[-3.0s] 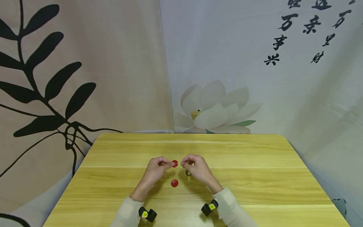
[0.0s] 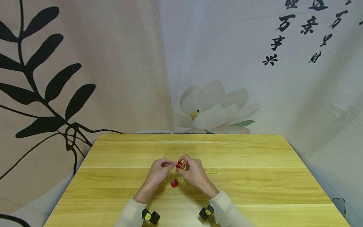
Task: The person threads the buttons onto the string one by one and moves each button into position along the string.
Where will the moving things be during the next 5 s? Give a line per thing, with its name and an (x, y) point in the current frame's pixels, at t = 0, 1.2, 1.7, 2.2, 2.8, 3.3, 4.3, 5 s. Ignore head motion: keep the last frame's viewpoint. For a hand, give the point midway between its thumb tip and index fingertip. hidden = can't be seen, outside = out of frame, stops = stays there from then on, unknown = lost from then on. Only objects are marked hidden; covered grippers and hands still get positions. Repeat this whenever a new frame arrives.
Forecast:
left hand: (172, 164) (173, 165) (171, 165) (170, 165) (167, 165) (165, 165) (163, 164) (163, 164)
right hand: (175, 166) (174, 167) (175, 167) (177, 167) (179, 166) (180, 166) stops

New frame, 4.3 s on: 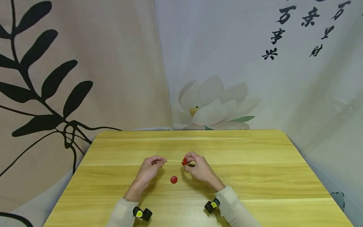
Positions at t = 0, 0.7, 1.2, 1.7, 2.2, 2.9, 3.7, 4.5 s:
yellow string: (190, 164) (190, 163) (190, 164) (183, 164) (183, 165) (183, 166) (182, 166) (180, 163)
right hand: (181, 163) (182, 164) (182, 163) (182, 166) (182, 168) (182, 168) (182, 165) (167, 163)

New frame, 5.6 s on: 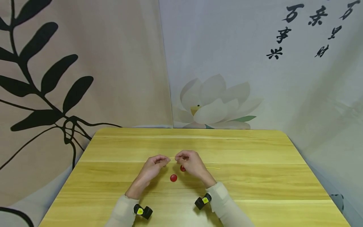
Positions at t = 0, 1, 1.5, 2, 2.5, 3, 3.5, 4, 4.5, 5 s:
red button: (174, 178) (174, 178) (174, 178) (174, 178) (174, 178) (174, 174) (171, 169) (168, 164) (167, 162) (166, 158)
left hand: (166, 160) (172, 173) (171, 175) (170, 177) (169, 177) (170, 174) (166, 170) (162, 165) (161, 162) (161, 158)
right hand: (173, 159) (180, 157) (181, 157) (181, 157) (181, 157) (181, 156) (180, 154) (179, 155) (177, 155) (175, 157)

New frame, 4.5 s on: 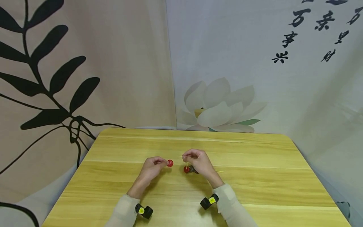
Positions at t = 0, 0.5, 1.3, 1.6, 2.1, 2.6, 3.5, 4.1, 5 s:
red button: (170, 163) (169, 159) (172, 160) (172, 159) (174, 160) (175, 160) stops
yellow string: (187, 166) (187, 167) (187, 168) (187, 168) (187, 168) (179, 162) (180, 162) (180, 162) (184, 165)
left hand: (164, 163) (164, 160) (167, 160) (167, 160) (168, 160) (169, 160) stops
right hand: (180, 157) (178, 159) (177, 162) (177, 162) (177, 161) (177, 162) (176, 162) stops

